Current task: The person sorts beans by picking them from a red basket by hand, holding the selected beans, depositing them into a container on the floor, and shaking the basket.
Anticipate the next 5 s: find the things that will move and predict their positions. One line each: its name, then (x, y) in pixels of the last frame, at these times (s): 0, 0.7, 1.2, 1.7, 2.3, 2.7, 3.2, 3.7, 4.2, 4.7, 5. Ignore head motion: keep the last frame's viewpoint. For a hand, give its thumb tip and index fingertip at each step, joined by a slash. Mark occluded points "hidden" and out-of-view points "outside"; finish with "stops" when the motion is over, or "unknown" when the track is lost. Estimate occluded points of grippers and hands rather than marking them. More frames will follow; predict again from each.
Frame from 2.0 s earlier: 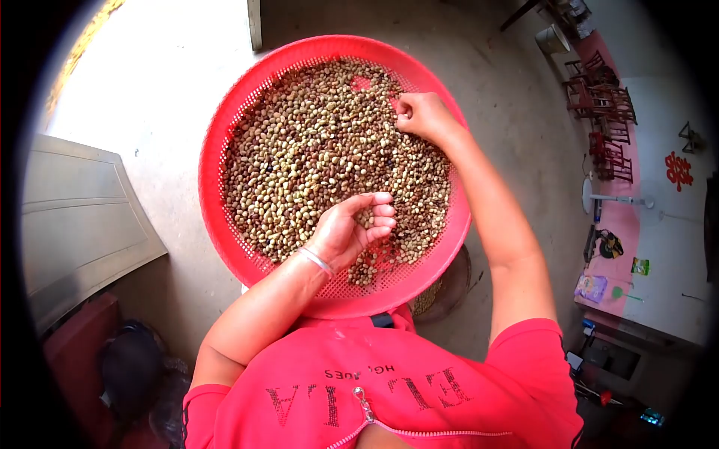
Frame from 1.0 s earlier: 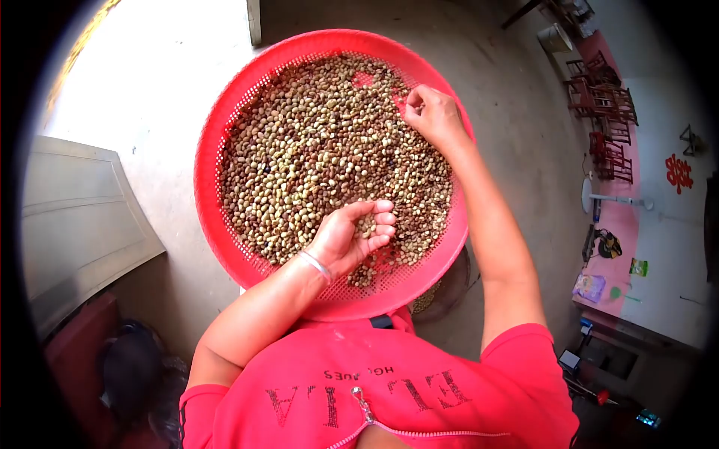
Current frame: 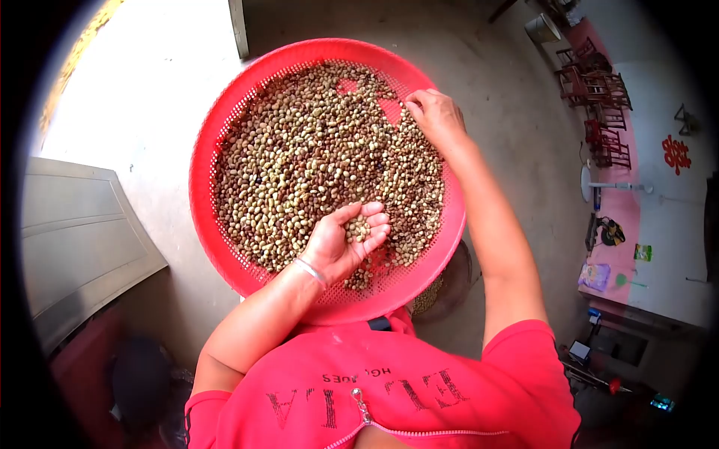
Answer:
handful of pale beans: (357, 229) (354, 219) (360, 234) (366, 239) (360, 234) (352, 233) (325, 260) (323, 258) (267, 225) stops
left hand: (355, 204)/(377, 206) (346, 194)/(375, 192) (361, 210)/(383, 215) (370, 217)/(389, 224) (361, 209)/(382, 215) (352, 208)/(373, 210) (325, 237)/(346, 241) (321, 234)/(341, 239) (259, 202)/(280, 192) (250, 200)/(274, 179) (253, 199)/(279, 181)
right hand: (409, 104)/(412, 102) (377, 200)/(375, 190) (377, 173)/(383, 146) (405, 111)/(407, 105) (403, 111)/(405, 104) (358, 166)/(356, 156) (261, 146)/(248, 123) (254, 145)/(245, 132) (265, 153)/(260, 144) (297, 164)/(290, 160) (291, 152)/(287, 144)

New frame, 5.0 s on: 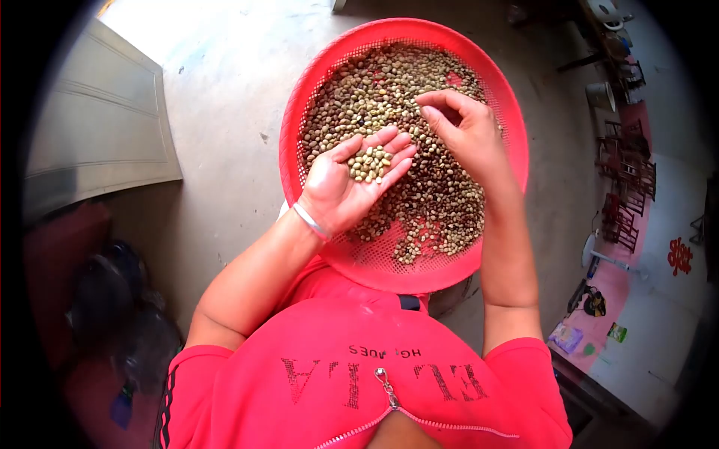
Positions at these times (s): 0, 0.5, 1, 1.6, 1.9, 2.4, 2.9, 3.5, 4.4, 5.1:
left hand: (361, 136)/(395, 131) (356, 139)/(384, 135) (362, 142)/(387, 143) (365, 146)/(385, 150) (369, 142)/(389, 149) (356, 133)/(387, 130) (364, 142)/(388, 143) (364, 142)/(389, 142) (374, 147)/(393, 149) (377, 147)/(396, 153)
right hand: (427, 112)/(422, 103) (377, 172)/(374, 164) (376, 177)/(374, 166) (398, 71)/(402, 53) (397, 65)/(398, 51) (396, 109)/(388, 99) (383, 73)/(379, 55) (402, 63)/(396, 59) (431, 84)/(428, 71) (403, 80)/(402, 63)

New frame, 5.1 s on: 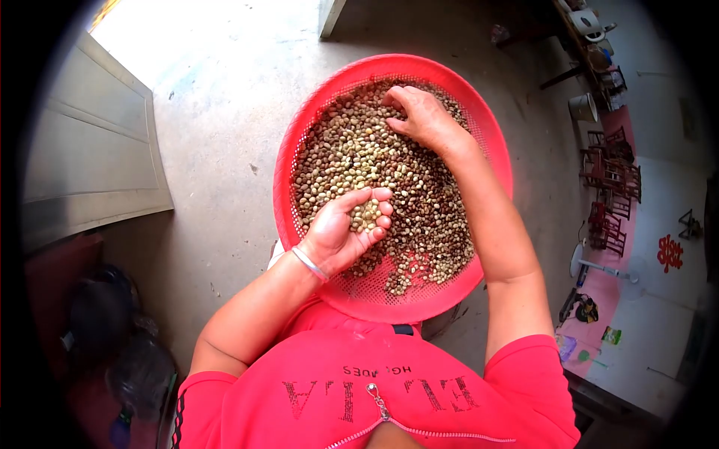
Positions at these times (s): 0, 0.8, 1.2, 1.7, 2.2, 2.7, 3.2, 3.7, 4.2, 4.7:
handful of pale beans: (364, 216) (373, 221) (386, 231) (382, 220) (421, 230) (425, 267) (454, 325) hidden hidden hidden
left hand: (367, 190)/(385, 195) (375, 196)/(400, 196) (384, 203)/(412, 205) (386, 206)/(413, 203) (416, 213)/(450, 203) (469, 243)/(489, 228) (417, 256)/(429, 250) (398, 290)/(402, 289) (424, 295)/(423, 298) (425, 271)/(437, 282)
right hand: (390, 118)/(389, 101) (435, 174)/(419, 171) (439, 221)/(424, 207) (384, 249)/(386, 239) (463, 219)/(446, 198) (441, 247)/(436, 242) (465, 323)/(458, 318) (450, 292)/(458, 281) (438, 281)/(442, 268) (450, 293)/(449, 283)

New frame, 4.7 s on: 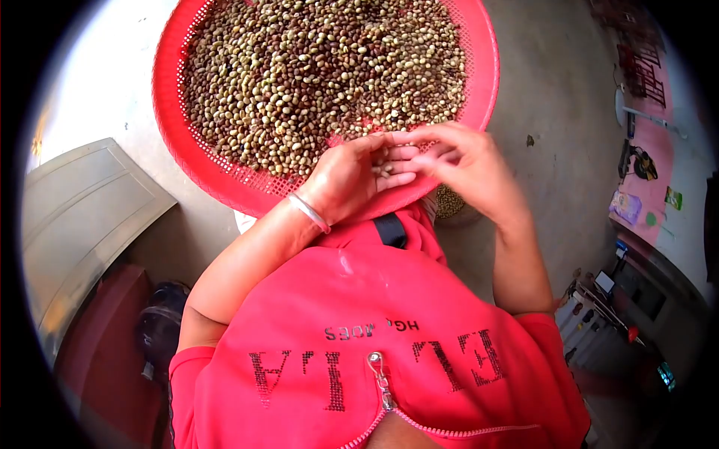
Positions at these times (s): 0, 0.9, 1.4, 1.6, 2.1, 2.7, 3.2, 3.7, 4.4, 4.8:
handful of pale beans: (383, 168) (361, 167) (357, 165) (349, 168) (351, 169) (353, 169) (352, 169) (360, 173) stops
left hand: (380, 135)/(409, 143) (358, 135)/(389, 142) (355, 136)/(389, 139) (352, 143)/(376, 144) (356, 144)/(376, 148) (356, 144)/(383, 150) (356, 144)/(379, 151) (363, 146)/(389, 154) stops
right hand: (426, 152)/(419, 138) (420, 152)/(427, 142) (412, 148)/(413, 128) (409, 144)/(416, 129) (416, 144)/(423, 132) (403, 145)/(409, 130) (406, 142)/(411, 135) (443, 126)/(447, 111) (435, 130)/(442, 122) (421, 127)/(430, 113)

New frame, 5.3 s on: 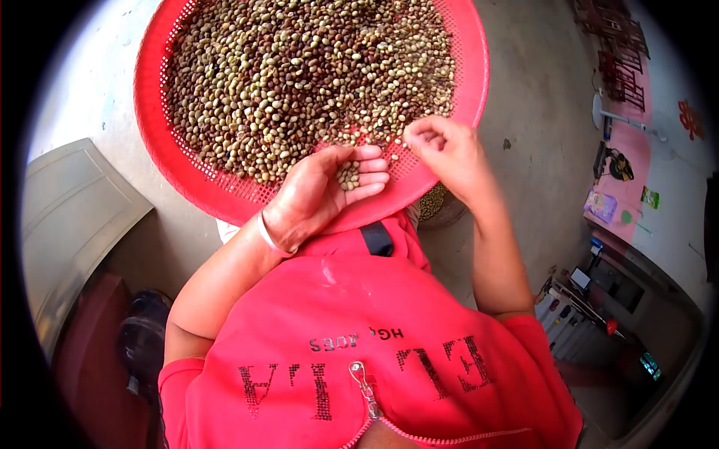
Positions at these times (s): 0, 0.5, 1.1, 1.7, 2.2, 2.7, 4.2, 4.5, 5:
right hand: (409, 144)/(413, 137) (413, 150)/(426, 144) (408, 164)/(411, 156) (421, 145)/(430, 137) (428, 140)/(433, 135) (409, 166)/(417, 151) (408, 139)/(418, 130) stops

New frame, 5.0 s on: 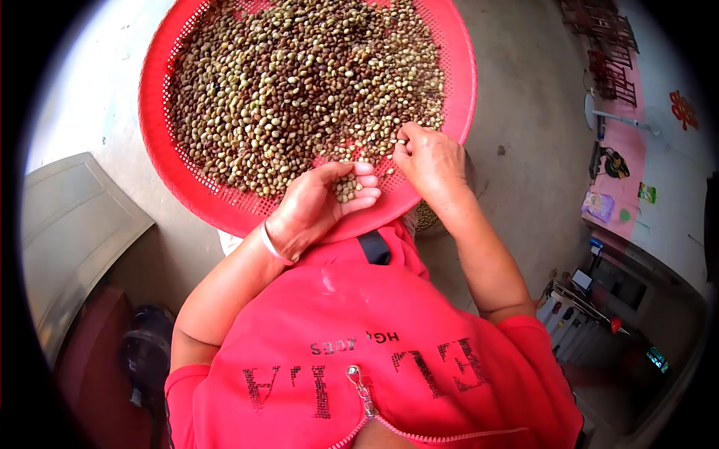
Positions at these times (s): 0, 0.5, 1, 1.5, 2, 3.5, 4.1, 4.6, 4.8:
handful of pale beans: (346, 187) (347, 189) (344, 188) (346, 191) (343, 188) (342, 182) (338, 180) stops
left hand: (346, 164)/(367, 172) (347, 166)/(370, 173) (345, 165)/(368, 171) (349, 166)/(373, 171) (347, 165)/(370, 171) (341, 157)/(365, 161) (339, 156)/(361, 159) (333, 150)/(358, 150) (336, 153)/(360, 156)
right hand: (403, 146)/(408, 140) (436, 132)/(442, 117) (436, 130)/(438, 123) (450, 130)/(450, 119) (435, 129)/(439, 120) (395, 141)/(397, 132) (380, 107)/(393, 98) (386, 132)/(390, 119) (421, 83)/(422, 71)

